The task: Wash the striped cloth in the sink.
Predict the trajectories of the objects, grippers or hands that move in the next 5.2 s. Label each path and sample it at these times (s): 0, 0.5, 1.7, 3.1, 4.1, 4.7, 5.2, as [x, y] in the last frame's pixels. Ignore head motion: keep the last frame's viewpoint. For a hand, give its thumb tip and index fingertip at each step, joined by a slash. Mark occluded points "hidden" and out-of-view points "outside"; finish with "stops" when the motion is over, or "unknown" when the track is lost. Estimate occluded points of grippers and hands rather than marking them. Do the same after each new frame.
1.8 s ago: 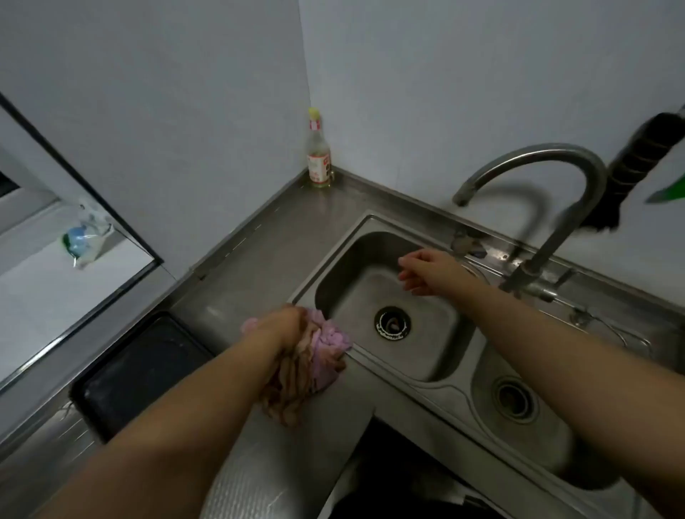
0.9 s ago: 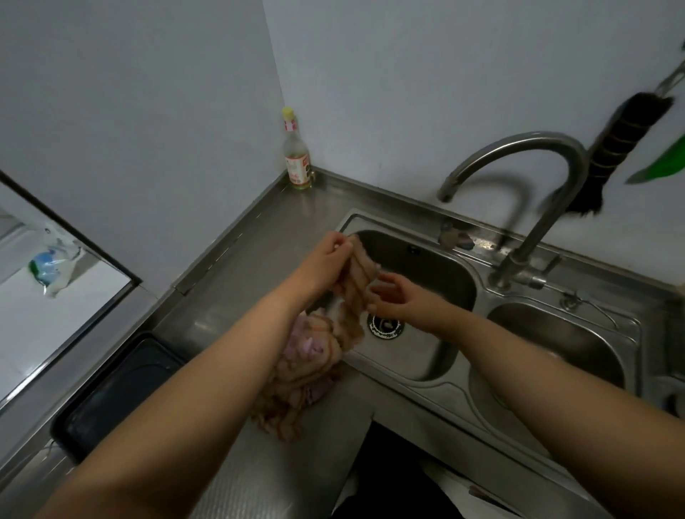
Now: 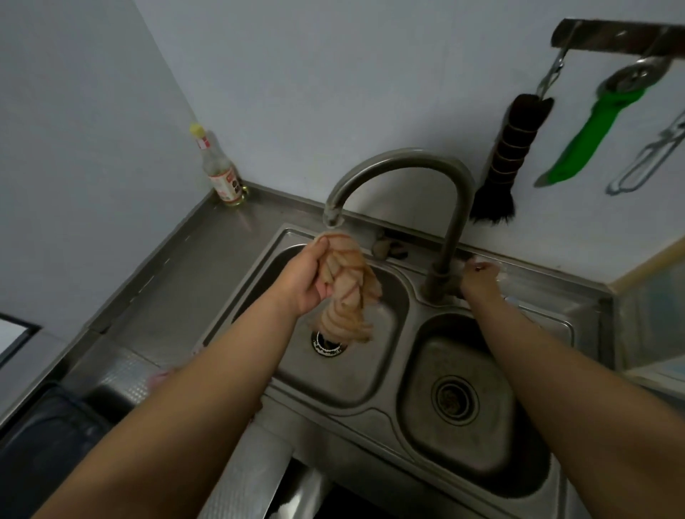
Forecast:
beige cloth with orange stripes: [347, 284] [347, 264] [335, 266] [328, 267] [330, 306] [327, 278] [332, 265]
left hand: [325, 242]/[345, 245] [320, 230]/[349, 237] [332, 229]/[328, 242] [324, 246]/[327, 235] [324, 233]/[334, 246] [321, 227]/[338, 244] [310, 237]/[322, 258]
right hand: [470, 259]/[479, 268] [477, 263]/[474, 270] [351, 217]/[337, 237] [328, 235]/[323, 247] [317, 227]/[318, 251] [330, 232]/[321, 241] [346, 208]/[340, 226]

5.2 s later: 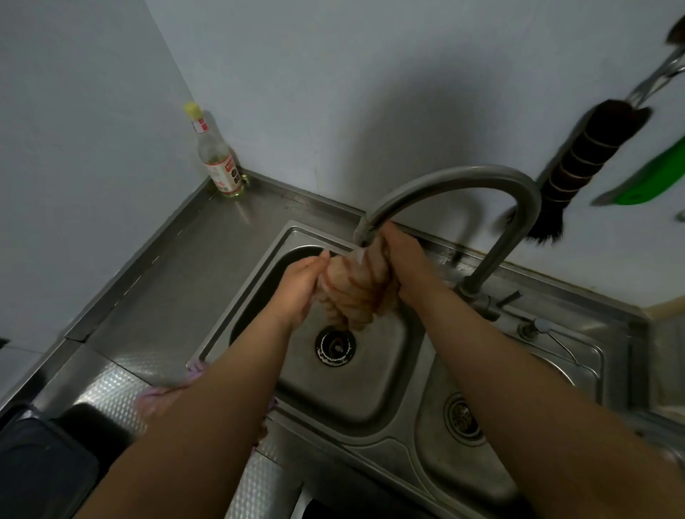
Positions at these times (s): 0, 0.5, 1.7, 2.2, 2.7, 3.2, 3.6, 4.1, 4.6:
beige cloth with orange stripes: [355, 286] [362, 345] [336, 288] [358, 330] [349, 312] [333, 294] [344, 295] [352, 331] [345, 306]
left hand: [330, 252]/[342, 274] [342, 253]/[356, 262] [316, 244]/[326, 264] [334, 242]/[351, 261] [354, 254]/[370, 275] [342, 262]/[338, 288] [334, 257]/[346, 272] [342, 255]/[358, 261] [350, 274]/[358, 284]
right hand: [375, 221]/[368, 243] [345, 247]/[342, 271] [358, 267]/[365, 275] [336, 247]/[336, 271] [354, 248]/[356, 261] [354, 275]/[356, 278] [370, 239]/[367, 252] [342, 254]/[346, 277] [348, 238]/[345, 252]

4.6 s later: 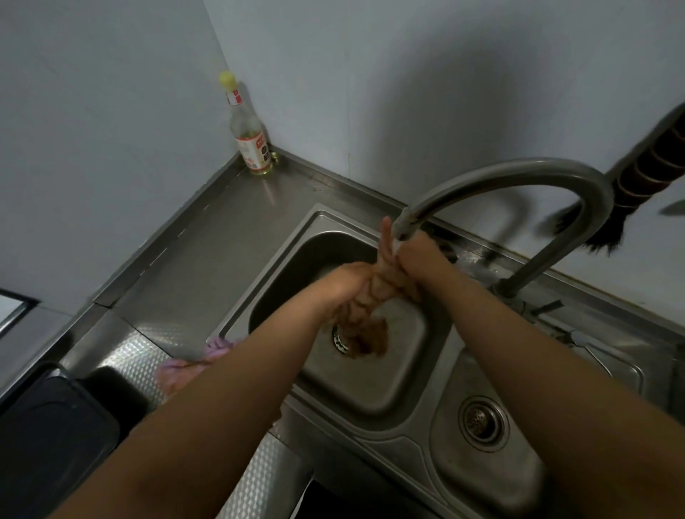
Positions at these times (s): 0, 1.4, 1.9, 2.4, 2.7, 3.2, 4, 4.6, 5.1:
beige cloth with orange stripes: [371, 300] [379, 328] [385, 332] [371, 291] [366, 291] [361, 303] [381, 279] [361, 299] [361, 274]
left hand: [380, 266]/[386, 278] [367, 243]/[380, 257] [372, 242]/[386, 254] [354, 230]/[388, 263] [395, 241]/[388, 250] [365, 246]/[377, 259] [346, 269]/[388, 303] [384, 271]/[389, 279] [342, 256]/[350, 258]
right hand: [382, 228]/[376, 243] [369, 238]/[372, 270] [372, 236]/[372, 275] [361, 255]/[360, 247] [381, 250]/[379, 244] [367, 243]/[368, 277] [375, 265]/[377, 270] [360, 319]/[382, 280] [382, 273]/[376, 278]

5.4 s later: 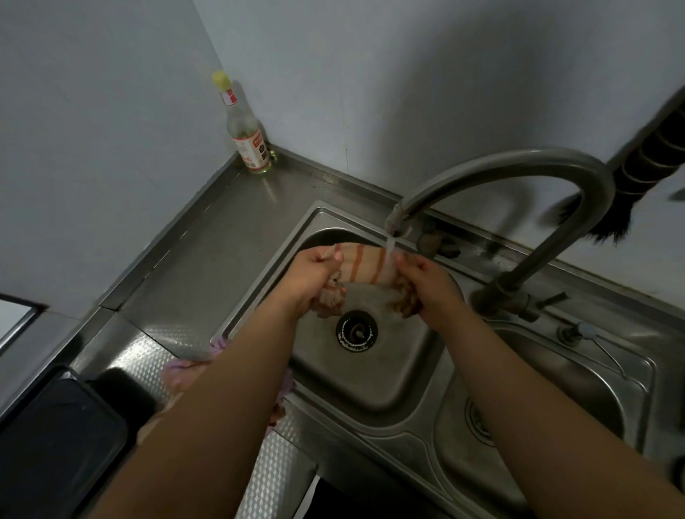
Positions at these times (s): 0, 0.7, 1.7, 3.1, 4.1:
beige cloth with orange stripes: [364, 268] [387, 316] [364, 259] [368, 290] [359, 257]
left hand: [340, 252]/[351, 258] [376, 254]/[390, 266] [339, 249]/[347, 249] [371, 238]/[386, 254] [340, 232]/[353, 246]
right hand: [394, 256]/[386, 262] [391, 242]/[382, 259] [397, 256]/[388, 252] [376, 234]/[374, 259] [391, 254]/[385, 247]

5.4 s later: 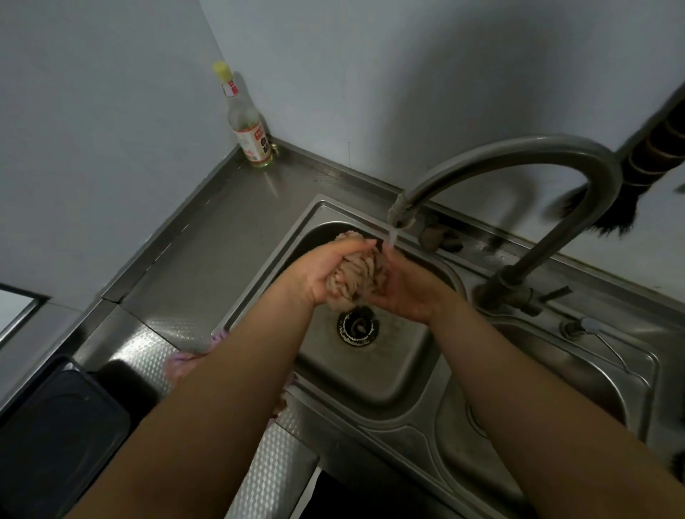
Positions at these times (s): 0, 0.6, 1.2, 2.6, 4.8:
beige cloth with orange stripes: [354, 273] [352, 263] [379, 296] [365, 284] [379, 304]
left hand: [372, 244]/[385, 262] [340, 228]/[347, 246] [374, 246]/[388, 253] [330, 226]/[344, 227] [378, 227]/[392, 240]
right hand: [379, 242]/[348, 250] [380, 278]/[376, 281] [378, 227]/[373, 249] [387, 295]/[385, 299] [382, 222]/[383, 253]

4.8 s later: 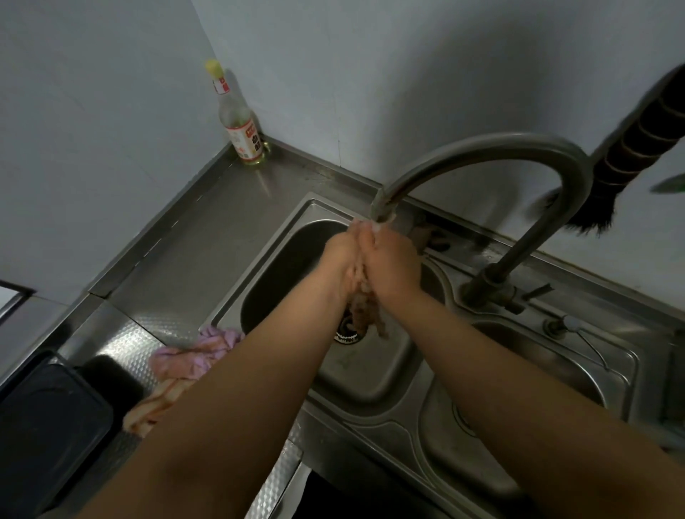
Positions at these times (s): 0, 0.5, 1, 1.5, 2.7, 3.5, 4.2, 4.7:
beige cloth with orange stripes: [363, 300] [354, 280] [356, 302] [365, 274] [364, 257] [357, 250] [370, 268] [357, 286]
left hand: [364, 223]/[376, 237] [351, 202]/[387, 246] [379, 259]/[379, 281] [367, 298]/[371, 302] [342, 252]/[353, 261] [333, 234]/[355, 246] [366, 256]/[369, 273] [373, 262]/[380, 277]
right hand: [366, 218]/[368, 249] [354, 234]/[352, 223] [364, 279]/[371, 279] [389, 199]/[392, 208] [367, 258]/[370, 233] [380, 227]/[369, 233] [377, 218]/[373, 231] [362, 220]/[347, 244]

